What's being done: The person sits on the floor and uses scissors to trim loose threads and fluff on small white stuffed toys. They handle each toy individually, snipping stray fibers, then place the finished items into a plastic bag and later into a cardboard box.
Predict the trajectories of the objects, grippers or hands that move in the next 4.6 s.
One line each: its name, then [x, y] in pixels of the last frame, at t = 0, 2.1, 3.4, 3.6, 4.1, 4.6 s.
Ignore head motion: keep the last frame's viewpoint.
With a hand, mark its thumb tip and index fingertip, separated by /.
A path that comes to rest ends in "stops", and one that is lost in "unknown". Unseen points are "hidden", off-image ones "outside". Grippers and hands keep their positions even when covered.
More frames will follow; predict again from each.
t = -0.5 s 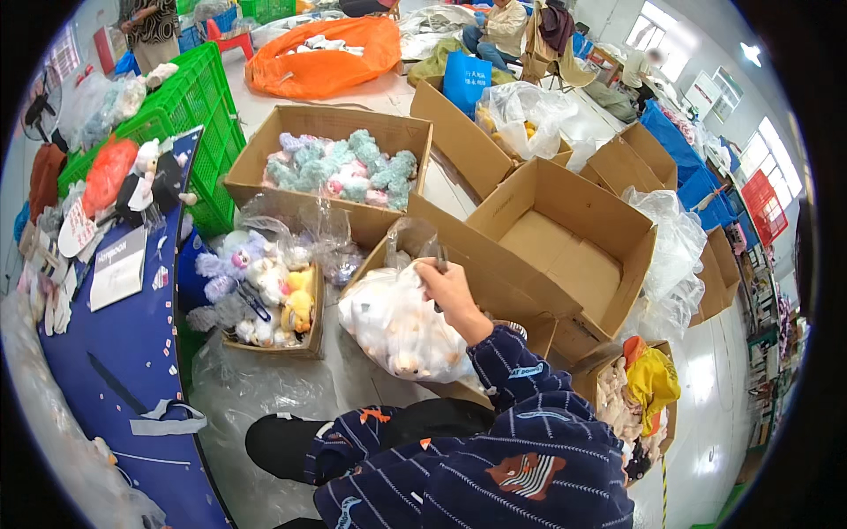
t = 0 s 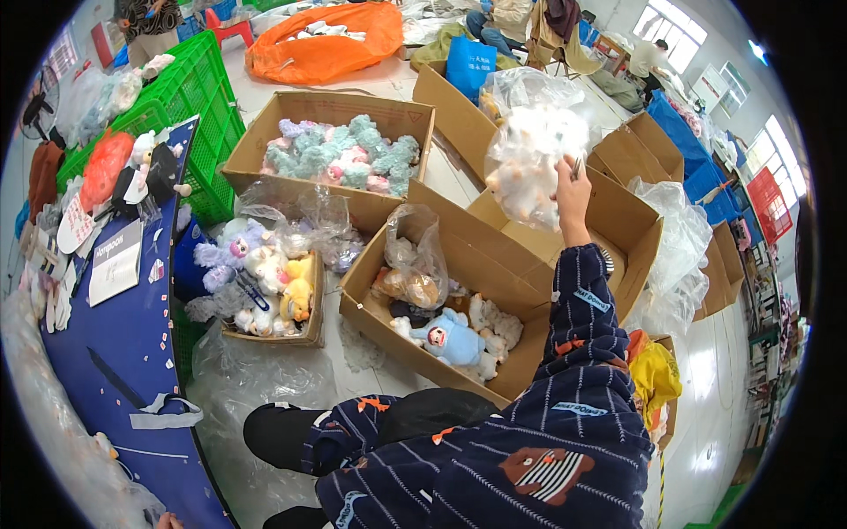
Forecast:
clear plastic bag of white toys: [532, 161] [492, 250] hidden hidden hidden hidden
small thread scissors: [576, 168] hidden [251, 438] [202, 517] [155, 523] outside
left hand: [177, 523]/[170, 516] outside outside outside outside outside
right hand: [561, 163]/[562, 159] [311, 409]/[310, 408] [242, 449]/[238, 449] [197, 525]/[189, 527] outside/[162, 528] outside

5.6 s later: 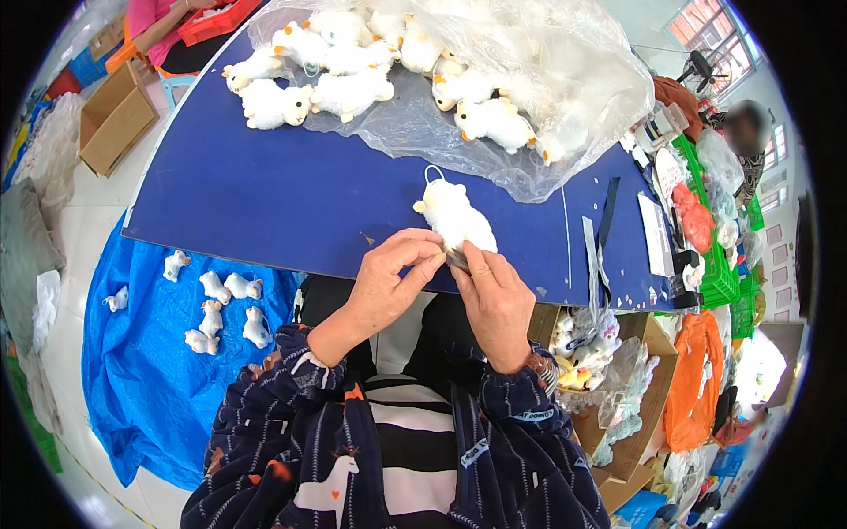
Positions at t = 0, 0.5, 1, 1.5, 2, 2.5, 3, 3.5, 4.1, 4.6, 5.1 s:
small thread scissors: [458, 261] [454, 257] [479, 238] [477, 293] [496, 254] [468, 254] [431, 283] [452, 250] [473, 216] [513, 244] [473, 265]
white plush goat toy: [457, 222] [460, 220] [453, 210] [428, 234] [432, 258] [400, 230] [385, 222] [117, 268] [171, 402] stops
white plush goat toy: [495, 123] [495, 123] [495, 123] [495, 123] [495, 123] [495, 123] [495, 123] [495, 123] [423, 174] [378, 205] [410, 251]
white plush goat toy: [561, 139] [561, 139] [561, 139] [561, 139] [561, 139] [561, 139] [561, 139] [561, 139] [531, 175] [520, 210] [525, 217]
left hand: [436, 260]/[439, 256] [440, 266]/[441, 260] [412, 272]/[416, 260] [433, 245]/[429, 215] [418, 282]/[421, 241] [382, 246]/[382, 204] [387, 244]/[370, 205] [127, 287]/[140, 219] [405, 208]/[409, 189] [368, 207]/[381, 189] [411, 275]/[412, 227]
right hand: [458, 273]/[470, 244] [460, 270]/[470, 245] [461, 245]/[478, 215] [456, 289]/[461, 254] [466, 251]/[458, 246] [434, 258]/[440, 233] [412, 274]/[421, 254] [463, 173]/[470, 155] [455, 212]/[474, 177] [494, 234]/[517, 212] [438, 262]/[442, 241]

